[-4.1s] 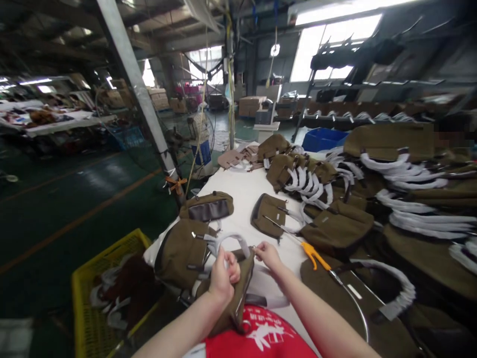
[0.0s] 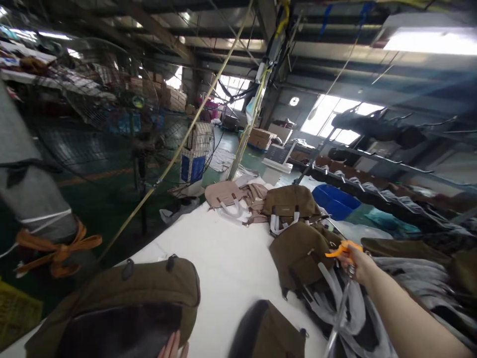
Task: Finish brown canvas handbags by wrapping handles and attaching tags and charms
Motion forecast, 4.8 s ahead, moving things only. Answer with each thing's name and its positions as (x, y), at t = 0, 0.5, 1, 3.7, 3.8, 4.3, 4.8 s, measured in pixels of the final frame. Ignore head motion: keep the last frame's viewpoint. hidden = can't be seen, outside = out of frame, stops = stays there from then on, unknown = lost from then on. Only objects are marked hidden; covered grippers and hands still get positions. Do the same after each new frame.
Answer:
orange air blow gun: hidden (290, 271) (317, 261) hidden hidden hidden hidden
brown canvas handbag: (291, 204) (230, 223) (218, 226) stops

